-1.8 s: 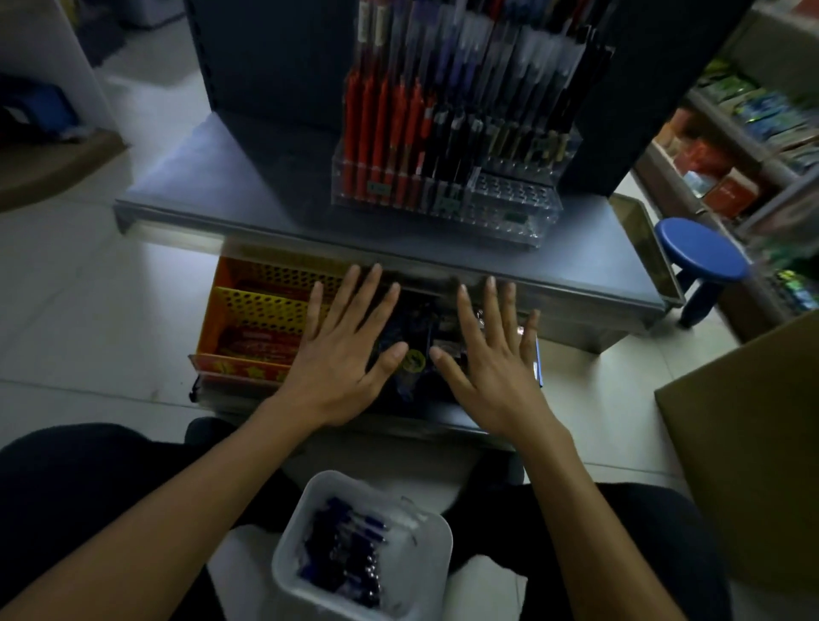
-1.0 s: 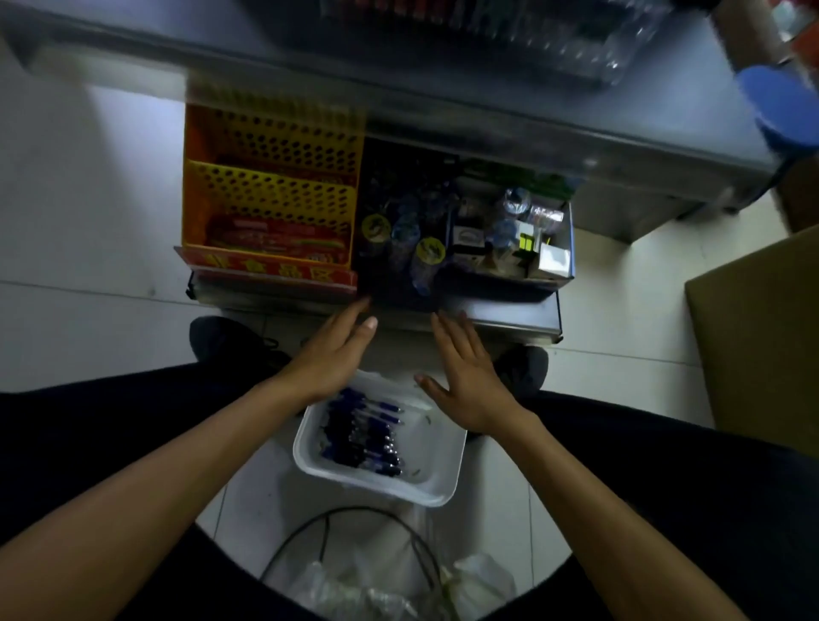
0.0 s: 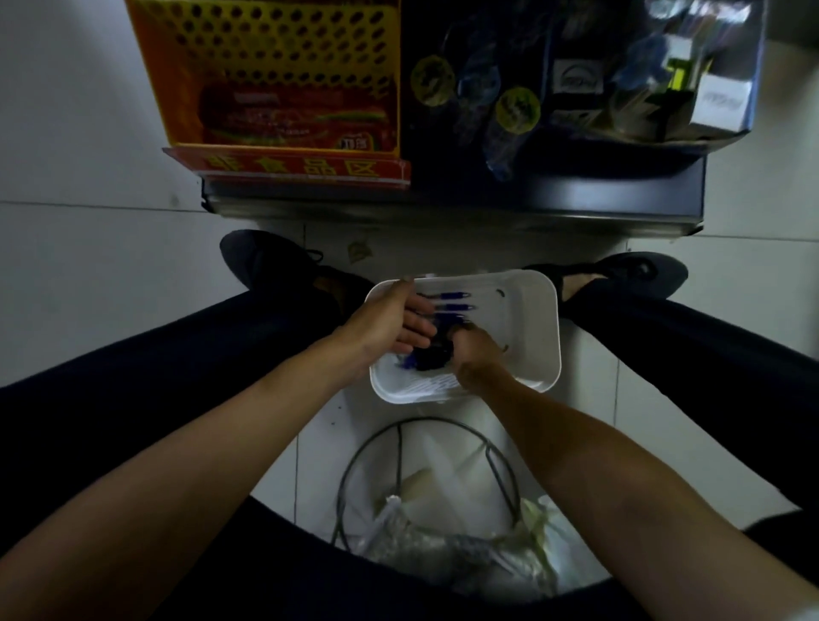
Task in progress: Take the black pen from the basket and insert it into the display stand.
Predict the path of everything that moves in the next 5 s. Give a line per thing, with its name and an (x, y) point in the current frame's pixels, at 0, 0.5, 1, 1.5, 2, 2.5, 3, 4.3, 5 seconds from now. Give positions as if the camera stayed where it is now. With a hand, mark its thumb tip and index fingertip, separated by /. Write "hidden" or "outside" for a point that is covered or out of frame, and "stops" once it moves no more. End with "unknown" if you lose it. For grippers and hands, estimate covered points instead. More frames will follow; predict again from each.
black pen: hidden hidden (378, 284) (371, 321) (369, 324) (364, 313) (371, 330) (372, 335) (368, 339)
left hand: (410, 277)/(435, 312) (406, 298)/(413, 316) (391, 275)/(404, 294) (401, 282)/(391, 301) (408, 298)/(394, 308) (401, 276)/(401, 291) (400, 291)/(394, 306) (399, 297)/(402, 309) (398, 304)/(397, 314)
right hand: (447, 344)/(447, 344) (463, 349)/(465, 341) (440, 332)/(437, 330) (475, 344)/(472, 342) (445, 344)/(447, 341) (420, 310)/(408, 317) (469, 347)/(463, 340) (448, 312)/(443, 307) (446, 348)/(448, 335)

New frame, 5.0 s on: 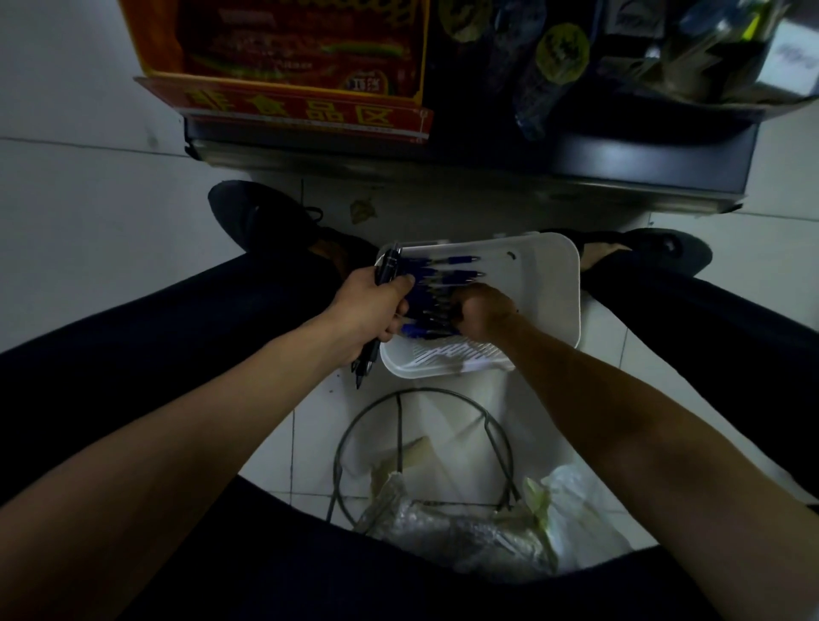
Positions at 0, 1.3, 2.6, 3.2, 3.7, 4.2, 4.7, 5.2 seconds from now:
black pen: hidden hidden hidden (456, 324) (426, 297) (429, 304) (511, 273) (691, 145)
black pen: (375, 314) (378, 312) (376, 307) (376, 305) (370, 302) (388, 285) (447, 240) (541, 103)
left hand: (409, 277)/(408, 288) (415, 272)/(412, 290) (410, 271)/(407, 275) (405, 272)/(405, 278) (428, 268)/(404, 269) (436, 249)/(426, 272) (535, 169)/(503, 178) outside
right hand: (452, 320)/(454, 306) (459, 322)/(456, 312) (485, 329)/(484, 325) (470, 335)/(463, 325) (445, 338)/(458, 316) (477, 258)/(470, 261) (543, 205)/(533, 179) (699, 61)/(671, 25)

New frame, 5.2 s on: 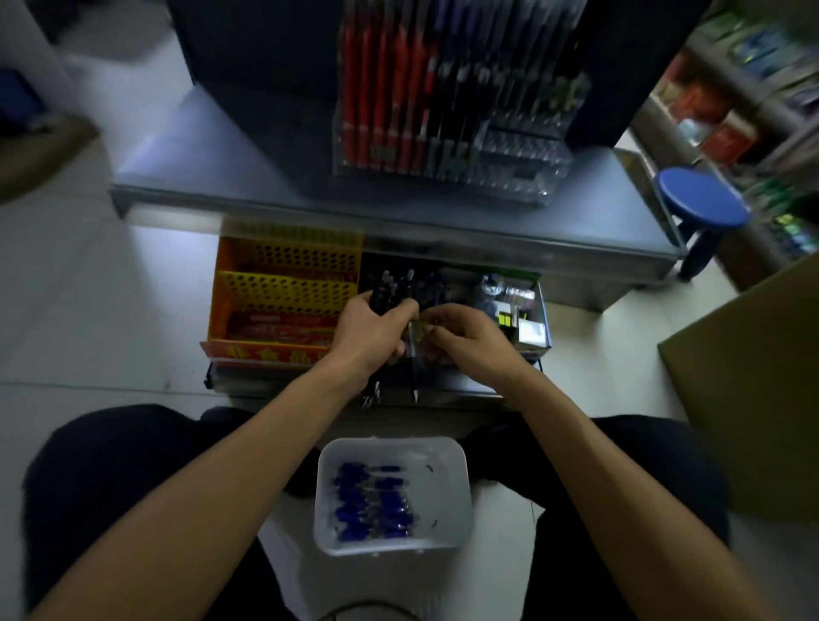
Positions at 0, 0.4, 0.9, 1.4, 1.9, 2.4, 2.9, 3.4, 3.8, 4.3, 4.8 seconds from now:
black pen: (411, 341) (427, 291) (424, 201) (461, 170) (503, 88) (498, 105) (501, 87) (501, 87) hidden hidden hidden
black pen: hidden hidden hidden hidden hidden hidden (445, 161) (483, 145) (508, 106) (522, 82) (504, 100)
black pen: (379, 335) (389, 288) (398, 226) (403, 195) (407, 194) (411, 196) (424, 194) (438, 194) (431, 196) (431, 196) (435, 203)
left hand: (415, 307)/(404, 312) (427, 255)/(422, 270) (434, 195)/(436, 210) (439, 164)/(443, 171) (440, 169)/(438, 183) (445, 174)/(446, 182) (463, 169)/(460, 191) (486, 162)/(483, 194) (466, 163)/(471, 198) (467, 168)/(468, 203) (471, 175)/(474, 209)
right hand: (428, 326)/(419, 318) (431, 275)/(420, 263) (434, 226)/(431, 195) (458, 176)/(457, 164) (518, 66)/(532, 50) (500, 116)/(503, 100) (471, 138)/(468, 149) (478, 116)/(476, 137) (528, 72)/(542, 47) (528, 65)/(547, 50) (512, 92)/(516, 84)

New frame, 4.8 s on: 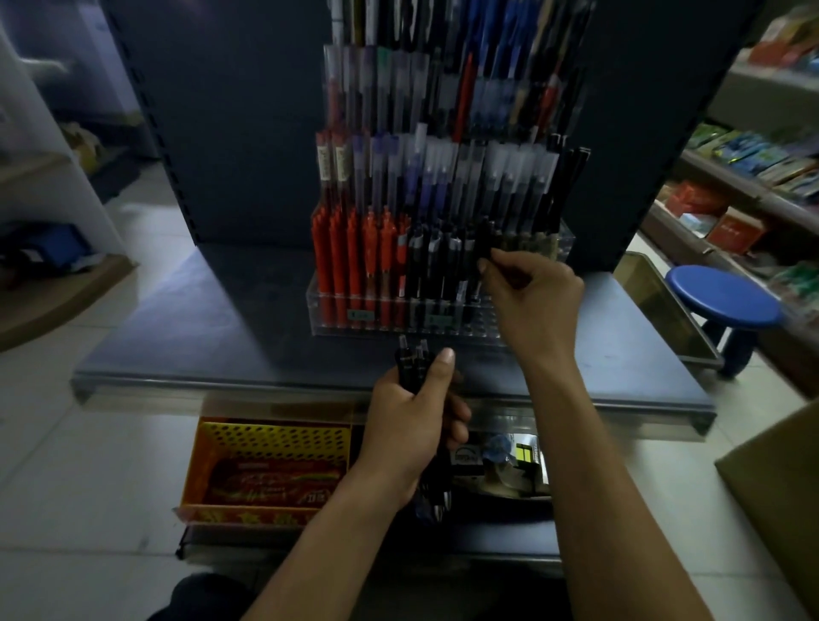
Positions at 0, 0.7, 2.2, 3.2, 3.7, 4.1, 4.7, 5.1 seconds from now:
black pen: hidden (438, 364) (490, 268) hidden hidden hidden hidden hidden
black pen: hidden hidden (437, 372) (460, 362) (541, 246) (505, 259) (494, 265) (498, 260)
black pen: (412, 380) (423, 382) (421, 386) (433, 388) (435, 388) (434, 390) (436, 391) (443, 393)
left hand: (450, 349)/(459, 383) (470, 360)/(486, 381) (471, 363)/(477, 400) (490, 363)/(492, 396) (474, 364)/(476, 411) (471, 361)/(477, 408) (475, 364)/(482, 414) (493, 372)/(488, 408)
right hand: (489, 255)/(493, 245) (445, 356)/(443, 362) (486, 273)/(518, 255) (462, 352)/(452, 312) (552, 224)/(587, 181) (517, 235)/(534, 198) (508, 257)/(510, 217) (457, 341)/(458, 343)

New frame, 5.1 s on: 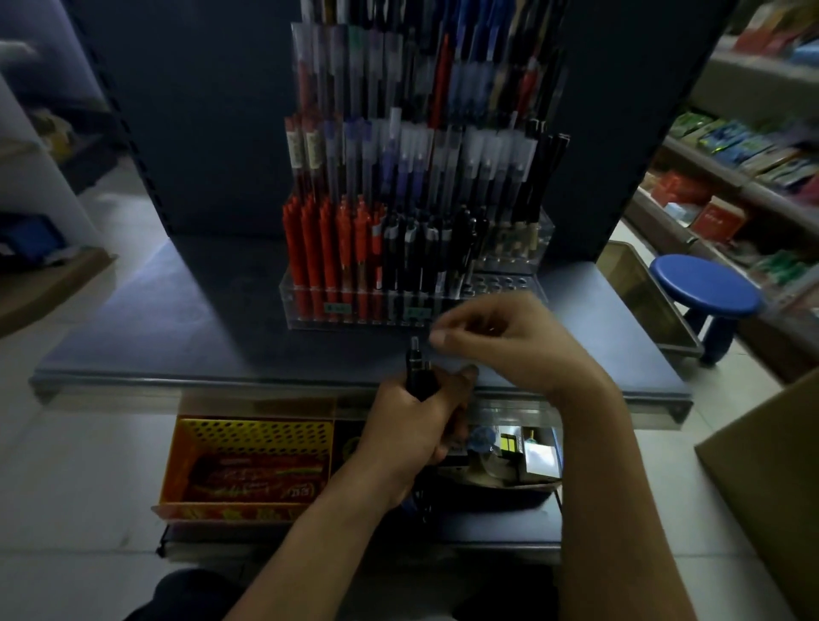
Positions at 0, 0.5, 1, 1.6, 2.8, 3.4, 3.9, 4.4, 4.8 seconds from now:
black pen: (416, 365) (426, 369) (440, 338) (517, 239) (483, 251) hidden hidden hidden hidden
black pen: (420, 387) (424, 388) (427, 388) (424, 388) (427, 384) (493, 254) (485, 260) (476, 261) (475, 261)
left hand: (470, 365)/(465, 402) (483, 378)/(480, 393) (471, 367)/(449, 401) (473, 377)/(450, 400) (482, 378)/(488, 369) (466, 373)/(449, 385) (457, 370)/(445, 383) stops
right hand: (434, 334)/(435, 336) (437, 363)/(438, 359) (450, 332)/(438, 289) (534, 226)/(565, 186) (423, 367)/(431, 360) (511, 226)/(527, 196) (501, 233)/(517, 204) (478, 256)/(493, 220) (474, 264)/(491, 222)

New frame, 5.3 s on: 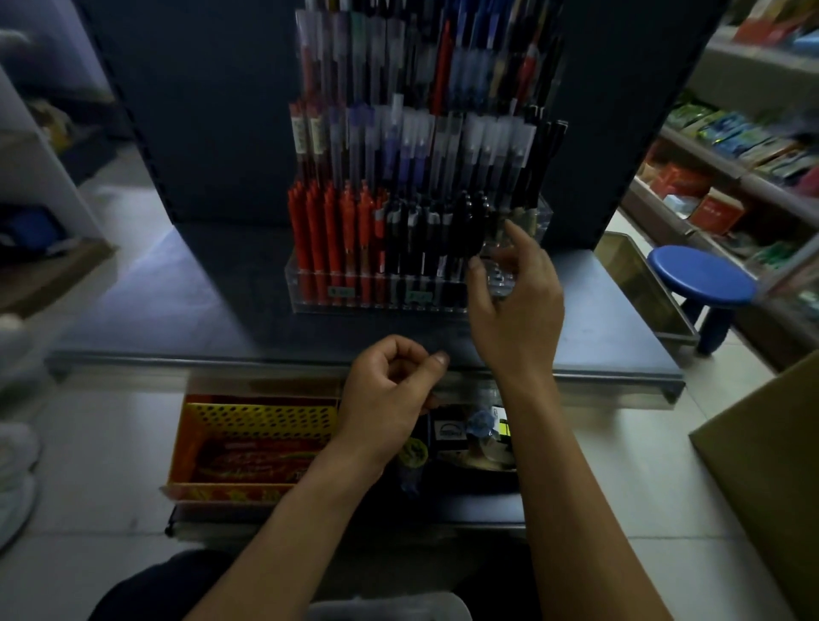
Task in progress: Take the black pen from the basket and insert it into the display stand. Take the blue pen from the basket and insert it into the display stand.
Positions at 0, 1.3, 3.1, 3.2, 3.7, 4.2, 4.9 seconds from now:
left hand: (443, 351)/(431, 368) (352, 573)/(354, 500) (290, 566)/(329, 600) (289, 564)/(328, 598) (322, 620)/(317, 615) (288, 574)/(305, 587) (301, 599)/(310, 597)
right hand: (479, 256)/(510, 219) (370, 589)/(383, 529) outside outside outside outside outside

